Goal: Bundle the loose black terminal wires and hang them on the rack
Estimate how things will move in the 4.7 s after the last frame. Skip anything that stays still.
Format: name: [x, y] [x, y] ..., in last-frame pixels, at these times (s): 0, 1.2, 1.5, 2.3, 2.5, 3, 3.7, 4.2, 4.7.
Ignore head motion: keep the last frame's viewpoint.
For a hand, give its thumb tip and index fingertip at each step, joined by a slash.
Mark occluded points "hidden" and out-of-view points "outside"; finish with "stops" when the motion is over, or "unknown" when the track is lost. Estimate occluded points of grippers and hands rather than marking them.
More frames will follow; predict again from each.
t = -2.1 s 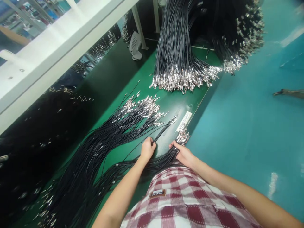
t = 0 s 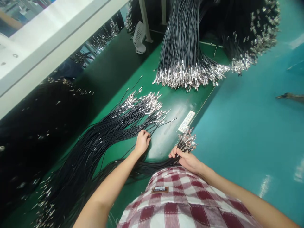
bundle of black terminal wires: [168, 163] [163, 160] [164, 160] [164, 160] [163, 160] [164, 159] [163, 159] [164, 159] [167, 157]
left hand: [150, 138]/[152, 137] [129, 131]/[129, 132] [128, 135]/[128, 135] [126, 131]/[127, 131] [137, 136]/[138, 135] [154, 144]/[154, 147] [128, 142]/[128, 143] [148, 137]/[150, 139] [159, 148]/[162, 151]
right hand: [177, 149]/[176, 155] [171, 139]/[173, 142] [171, 139]/[173, 142] [171, 140]/[173, 143] [170, 140]/[170, 139] [172, 141]/[170, 142] [172, 140]/[173, 142] [172, 140]/[171, 140] [171, 140]/[170, 141]

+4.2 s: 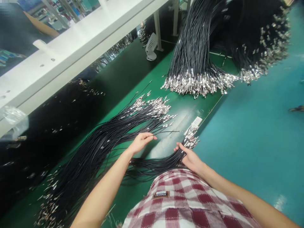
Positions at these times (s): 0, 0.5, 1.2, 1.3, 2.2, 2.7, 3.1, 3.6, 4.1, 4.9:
bundle of black terminal wires: [170, 161] [173, 160] [169, 161] [168, 162] [170, 160] [170, 160] [177, 159] [169, 160] [170, 159] [174, 160]
left hand: [156, 138]/[158, 141] [166, 150]/[168, 153] [139, 132]/[140, 131] [138, 131]/[138, 132] [170, 145]/[172, 151] [159, 149]/[158, 156] [173, 151]/[172, 156] [154, 139]/[154, 141] [160, 135]/[161, 135] [171, 148]/[171, 154]

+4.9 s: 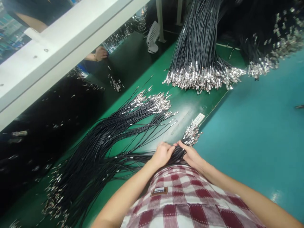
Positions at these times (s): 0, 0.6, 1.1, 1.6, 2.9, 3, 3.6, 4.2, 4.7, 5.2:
bundle of black terminal wires: [174, 156] [170, 156] [168, 156] [169, 155] [178, 154] [171, 155] [168, 156] [168, 156] stops
left hand: [172, 145]/[171, 150] [160, 142]/[161, 143] [159, 144]/[159, 145] [163, 128]/[164, 128] [175, 147]/[174, 149] [168, 143]/[166, 146] [130, 131]/[132, 126] [134, 128]/[137, 127] [140, 142]/[141, 143] [156, 155]/[160, 155]
right hand: [178, 141]/[176, 143] [177, 140]/[176, 139] [177, 141]/[176, 140] [176, 139]/[176, 140] [177, 141]/[177, 141] [177, 141]/[177, 141] [176, 140]/[177, 140] [176, 140]/[177, 141] [176, 140]/[176, 139] [177, 140]/[175, 137]

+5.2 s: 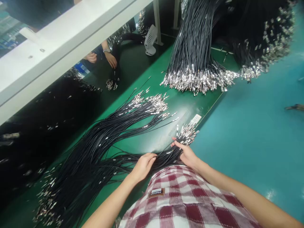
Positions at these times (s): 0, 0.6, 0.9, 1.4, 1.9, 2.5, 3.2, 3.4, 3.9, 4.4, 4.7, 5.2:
bundle of black terminal wires: [168, 156] [176, 154] [166, 156] stops
left hand: [154, 156]/[158, 157] [172, 151]/[171, 138] [143, 136]/[144, 134] [145, 139]/[145, 140] [154, 137]/[155, 139] [158, 138]/[157, 139] [148, 133]/[149, 130] [148, 133]/[149, 129] [151, 131]/[153, 129] [154, 129]/[155, 128] [154, 127]/[155, 128] [159, 137]/[160, 138]

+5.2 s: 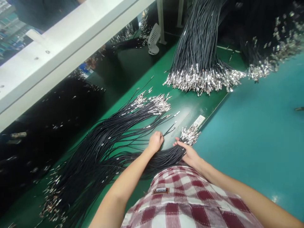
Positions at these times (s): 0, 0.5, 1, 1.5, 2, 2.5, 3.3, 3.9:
bundle of black terminal wires: [169, 156] [173, 158] [168, 157] [168, 156] [176, 158] [169, 157] [169, 156] [174, 154]
left hand: [162, 137]/[162, 138] [170, 147]/[172, 150] [155, 142]/[157, 142] [161, 128]/[164, 126] [172, 147]/[176, 142] [155, 129]/[156, 129] [161, 130]/[163, 131] [172, 143]/[171, 145]

